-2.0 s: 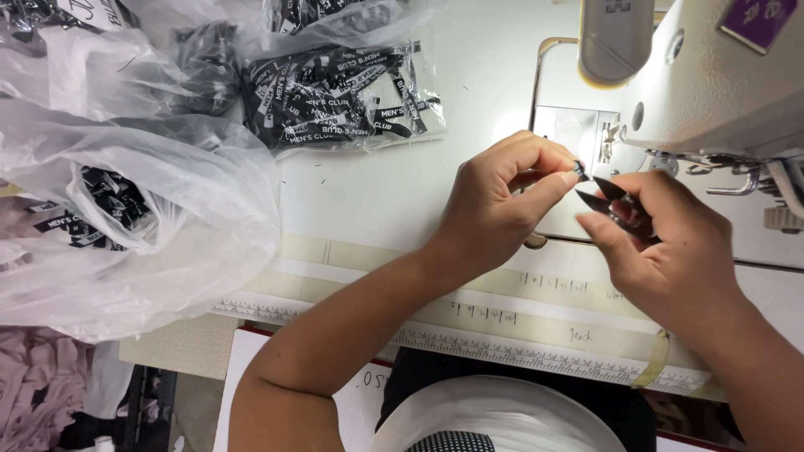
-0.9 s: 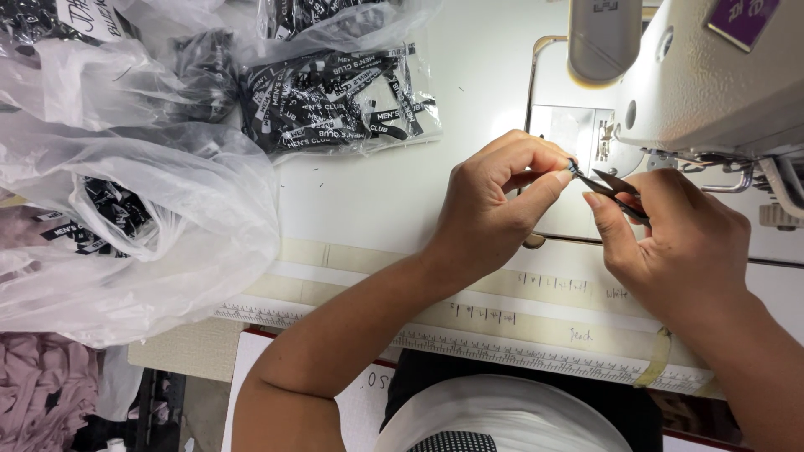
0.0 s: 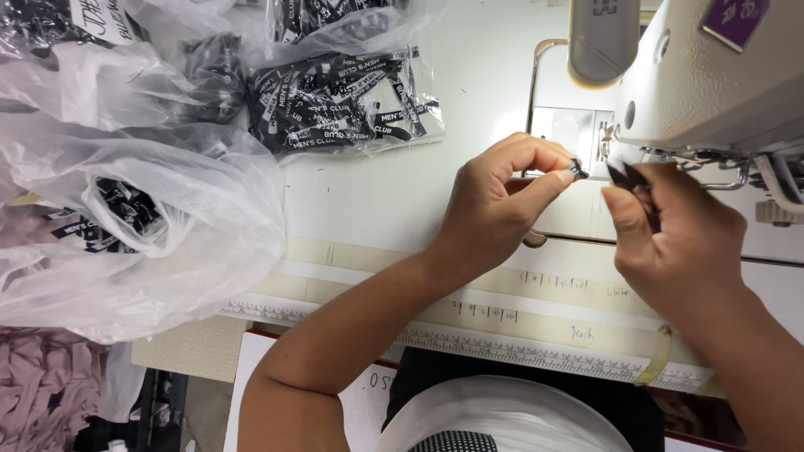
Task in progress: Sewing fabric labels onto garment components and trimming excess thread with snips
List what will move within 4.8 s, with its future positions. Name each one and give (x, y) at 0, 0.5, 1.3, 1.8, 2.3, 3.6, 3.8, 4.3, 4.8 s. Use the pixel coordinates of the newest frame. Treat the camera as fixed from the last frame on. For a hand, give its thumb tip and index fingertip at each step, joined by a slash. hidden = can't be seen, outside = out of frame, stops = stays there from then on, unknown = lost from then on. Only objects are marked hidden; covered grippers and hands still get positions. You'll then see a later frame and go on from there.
black thread snips: (637, 191) (653, 248) hidden hidden hidden hidden hidden hidden hidden
small black size tag: (577, 168) (503, 246) (661, 277) (603, 268) hidden hidden hidden hidden hidden
black MEN'S CLUB fabric label: hidden hidden hidden (620, 273) (574, 201) (565, 192) (570, 196) (555, 178) (553, 176)
left hand: (569, 175)/(569, 187) (499, 256)/(502, 254) (635, 280)/(642, 276) (596, 280)/(601, 269) (567, 201)/(553, 219) (557, 185)/(546, 203) (560, 188)/(549, 205) (546, 171)/(533, 191) (547, 172)/(536, 191)
right hand: (609, 191)/(626, 182) (668, 241)/(670, 268) (783, 283)/(797, 268) (625, 261)/(620, 276) (584, 197)/(583, 216) (617, 211)/(614, 228) (595, 208)/(595, 209) (600, 226)/(608, 252) (583, 253)/(585, 262)

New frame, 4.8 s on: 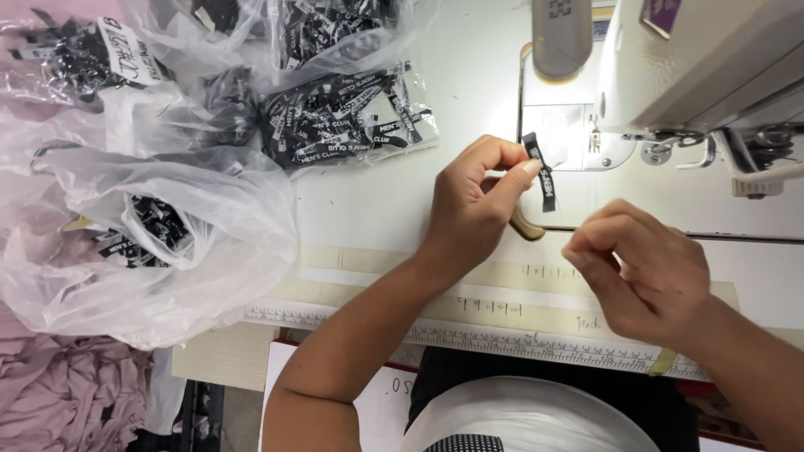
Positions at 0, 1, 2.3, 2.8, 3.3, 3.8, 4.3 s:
black MEN'S CLUB fabric label: (543, 172) (560, 203) stops
left hand: (536, 168)/(527, 187) (555, 193)/(543, 210) (550, 198)/(546, 208) (546, 199)/(537, 213) (550, 191)/(546, 198) (552, 197)/(544, 206) (554, 200)/(546, 209)
right hand: (577, 244)/(581, 253) (592, 227)/(583, 242) (577, 199)/(575, 217) (566, 203)/(571, 222) (566, 202)/(571, 216) (573, 196)/(576, 213) (563, 206)/(571, 218)

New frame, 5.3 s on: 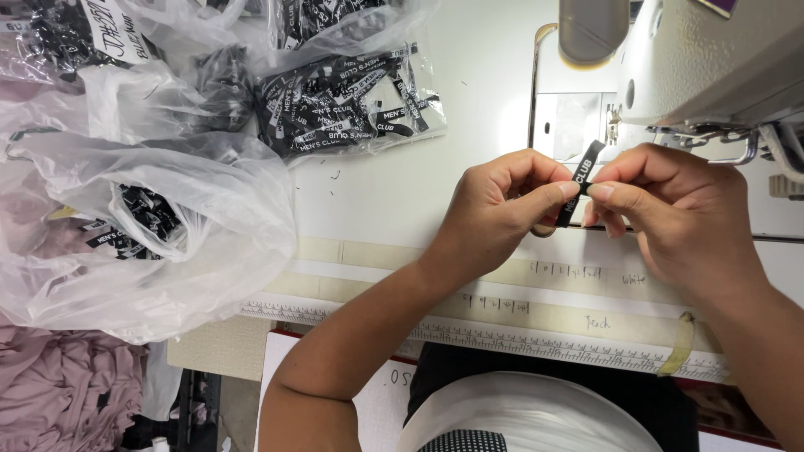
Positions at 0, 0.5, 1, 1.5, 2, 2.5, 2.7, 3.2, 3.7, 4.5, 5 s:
small black size tag: (585, 188) (584, 190) (586, 188) (588, 189) (597, 198) (607, 207) (608, 182) hidden hidden hidden hidden
black MEN'S CLUB fabric label: (579, 183) (577, 185) (578, 184) (581, 187) (586, 193) (601, 194) (605, 168) (602, 173) (598, 148) stops
left hand: (573, 185)/(567, 196) (570, 183)/(565, 192) (573, 185)/(567, 193) (578, 189)/(567, 198) (580, 192)/(574, 200) (582, 202)/(576, 214) (589, 179)/(578, 193) (588, 175)/(600, 158) (571, 160)/(595, 140) (572, 149)/(592, 126) (566, 174)/(596, 155)
right hand: (593, 187)/(595, 201) (593, 191)/(593, 201) (594, 186)/(595, 199) (595, 186)/(594, 202) (595, 189)/(598, 207) (669, 220)/(663, 218) (635, 225)/(625, 192) (624, 210)/(622, 175) (639, 187)/(606, 152) (640, 188)/(612, 148) (649, 198)/(627, 157)

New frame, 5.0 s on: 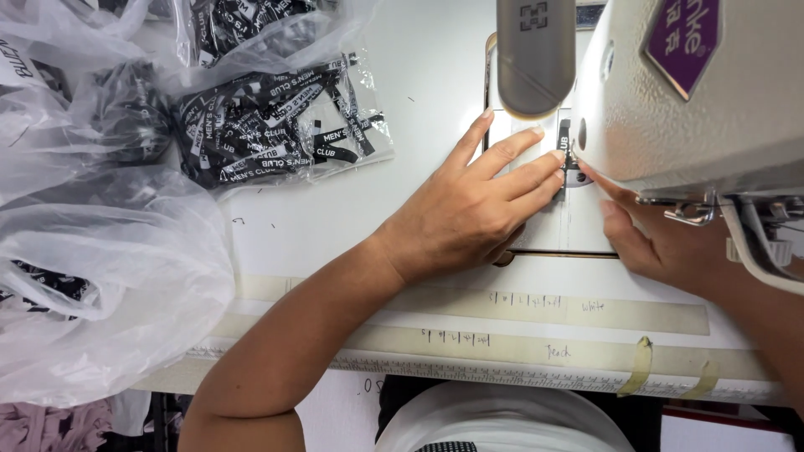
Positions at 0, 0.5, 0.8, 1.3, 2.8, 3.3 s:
left hand: (526, 197)/(556, 176) (521, 193)/(557, 174) (522, 200)/(560, 172) (518, 205)/(560, 171) (548, 188)/(552, 183) (542, 191)/(556, 181)
right hand: (612, 208)/(590, 167) (610, 208)/(589, 169) (609, 208)/(587, 171) (602, 197)/(598, 177) (642, 210)/(658, 209) (706, 203)/(722, 197)

